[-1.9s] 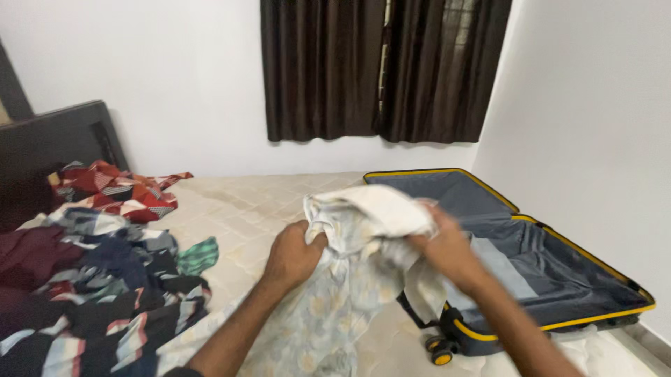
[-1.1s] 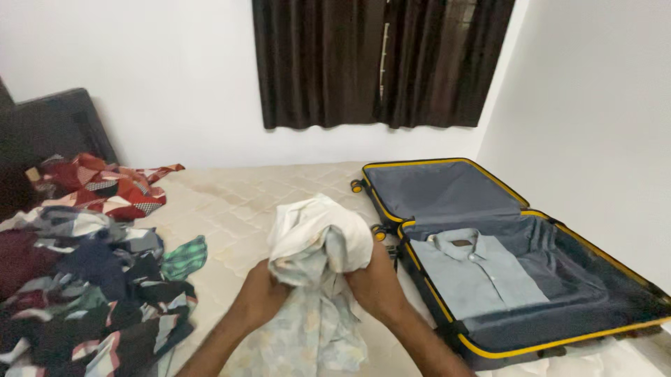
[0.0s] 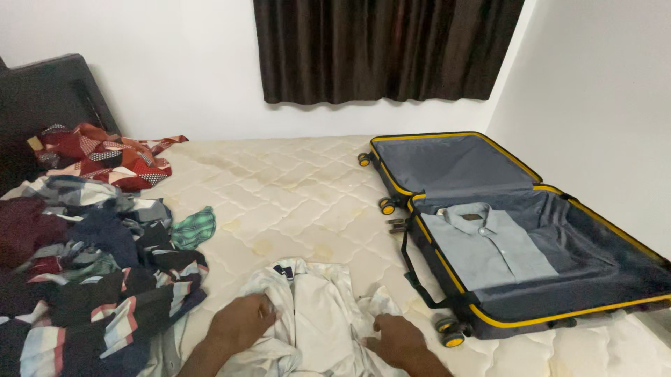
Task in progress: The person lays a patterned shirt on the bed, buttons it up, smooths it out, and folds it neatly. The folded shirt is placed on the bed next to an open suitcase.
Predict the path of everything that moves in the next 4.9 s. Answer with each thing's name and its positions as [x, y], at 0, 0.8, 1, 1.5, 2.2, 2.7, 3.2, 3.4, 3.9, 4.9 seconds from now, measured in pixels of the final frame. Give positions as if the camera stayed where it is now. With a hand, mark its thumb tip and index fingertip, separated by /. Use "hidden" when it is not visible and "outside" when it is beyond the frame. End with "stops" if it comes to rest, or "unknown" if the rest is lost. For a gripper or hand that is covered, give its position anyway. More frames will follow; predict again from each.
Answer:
pale floral patterned shirt: [312, 325] [322, 328] [320, 330] [329, 330] outside outside outside outside outside outside
left hand: [275, 318]/[263, 320] [295, 364]/[289, 345] [294, 366]/[288, 349] [333, 326]/[323, 315] [301, 311]/[282, 304] [299, 335]/[281, 333] [301, 346]/[281, 346] [297, 347]/[279, 340] [286, 334]/[281, 324] outside
right hand: [364, 344]/[378, 327] [351, 364]/[352, 329] [343, 362]/[343, 323] [330, 310]/[322, 295] [334, 317]/[339, 310] [332, 341]/[335, 337] [334, 346]/[335, 338] [334, 346]/[336, 335] [332, 332]/[332, 319] [358, 358]/[361, 343]

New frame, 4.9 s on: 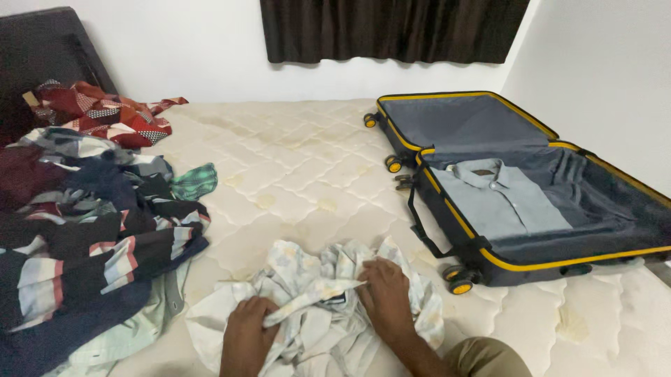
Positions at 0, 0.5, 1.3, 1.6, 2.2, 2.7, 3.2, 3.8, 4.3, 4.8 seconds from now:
pale floral patterned shirt: [317, 314] [321, 312] [326, 270] [319, 278] [320, 264] [312, 254] [350, 141] [315, 137] [302, 169] [298, 140]
left hand: [275, 323]/[273, 311] [281, 321]/[279, 301] [296, 197]/[306, 200] [262, 197]/[249, 187] [257, 187]/[241, 189] [288, 148]/[291, 136] [280, 175]/[275, 126] [185, 36]/[179, 43] [141, 20]/[120, 31] [172, 38]/outside
right hand: [361, 289]/[364, 276] [363, 285]/[359, 277] [337, 170]/[352, 188] [348, 201]/[369, 187] [365, 170]/[387, 165] [323, 153]/[323, 129] outside outside outside outside

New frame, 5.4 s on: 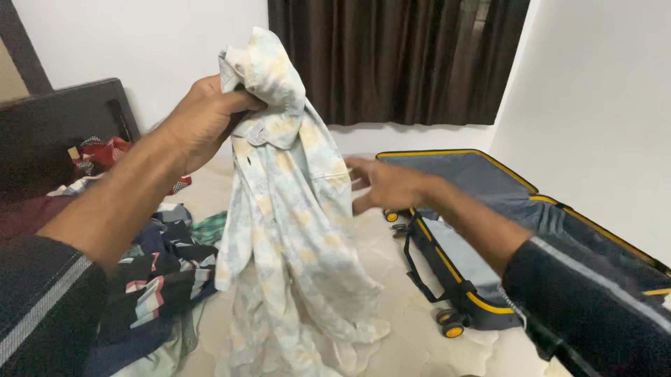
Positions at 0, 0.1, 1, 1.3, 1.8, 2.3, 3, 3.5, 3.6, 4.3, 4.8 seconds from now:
pale floral patterned shirt: [291, 215] [291, 212] [292, 184] [276, 199] [301, 236] [327, 262] [324, 289] [311, 272] [307, 274] [305, 268] [305, 279]
left hand: [263, 100]/[273, 92] [257, 91]/[268, 85] [200, 63]/[188, 36] [185, 72]/[171, 52] [243, 128]/[236, 119] [335, 161]/[325, 138] [312, 237]/[326, 223] [310, 274]/[300, 233] [309, 337]/[303, 292] [311, 372]/[305, 322] outside/[309, 352]
right hand: [347, 212]/[331, 166] [340, 225]/[325, 212] [411, 120]/[431, 122] [426, 173]/[440, 179] [407, 188]/[429, 182] [336, 193]/[333, 174] [336, 241]/[332, 239] [329, 261]/[338, 223] [325, 324]/[330, 283] [324, 353]/[326, 314] outside/[328, 353]

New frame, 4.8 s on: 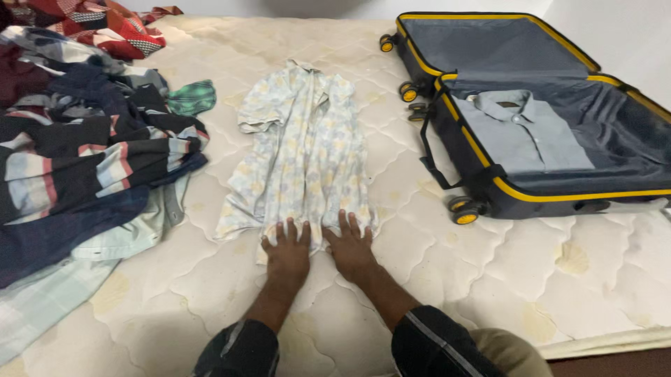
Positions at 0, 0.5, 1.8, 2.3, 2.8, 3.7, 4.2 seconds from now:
pale floral patterned shirt: [302, 157] [302, 157] [302, 157] [299, 158] [305, 176] [302, 171] [310, 189]
left hand: [303, 249]/[305, 223] [304, 245]/[307, 223] [306, 247]/[312, 222] [292, 255]/[303, 229] [300, 279]/[305, 250] [303, 275]/[301, 248] [309, 266]/[296, 259]
right hand: [331, 249]/[324, 224] [329, 251]/[320, 226] [330, 248]/[324, 222] [342, 241]/[336, 231] [348, 266]/[351, 260] [358, 257]/[361, 247] [392, 252]/[388, 246]

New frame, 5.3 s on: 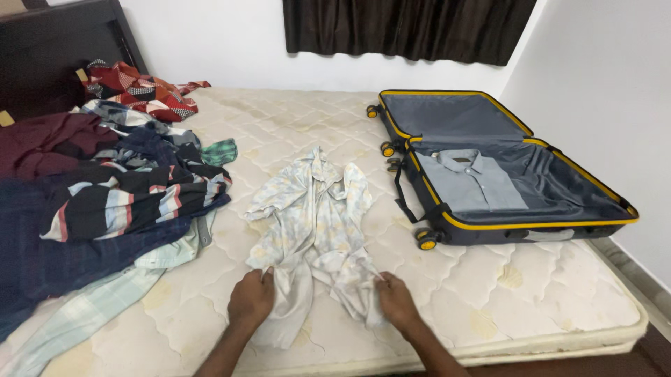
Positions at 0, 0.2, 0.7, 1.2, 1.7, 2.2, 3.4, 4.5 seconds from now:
pale floral patterned shirt: [312, 230] [310, 242] [312, 246] [311, 242] [314, 256] [314, 253] [311, 259] [317, 271]
left hand: [271, 270]/[265, 285] [278, 275]/[275, 293] [318, 334]/[318, 313] [309, 313]/[300, 325] [311, 304]/[309, 311] [304, 308]/[299, 315] [305, 355]/[303, 344] [320, 363]/[316, 358]
right hand: [378, 278]/[380, 274] [360, 290]/[360, 307] [348, 324]/[344, 299] [349, 318]/[356, 309] [340, 300]/[349, 312] [341, 320]/[346, 301] [342, 339]/[347, 335] [327, 373]/[329, 374]

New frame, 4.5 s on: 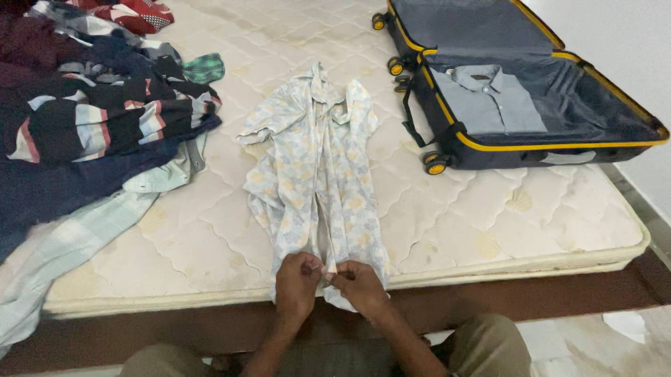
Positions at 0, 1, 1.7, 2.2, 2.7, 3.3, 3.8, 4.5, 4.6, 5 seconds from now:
pale floral patterned shirt: [317, 183] [317, 186] [317, 187] [316, 186] [315, 184] [312, 191] [315, 198] [316, 188] [317, 194] [318, 195]
left hand: [323, 268]/[318, 264] [330, 269]/[328, 265] [330, 270]/[329, 267] [327, 268]/[328, 266] [330, 267]/[323, 262] [325, 296]/[326, 283] [319, 259]/[320, 247] [319, 267]/[322, 246] [321, 268]/[322, 248] [318, 259]/[321, 249]
right hand: [329, 277]/[331, 278] [336, 271]/[336, 275] [343, 273]/[336, 271] [333, 276]/[337, 275] [341, 262]/[339, 269] [331, 255]/[340, 252] [334, 254]/[337, 250] [337, 259]/[340, 256] stops

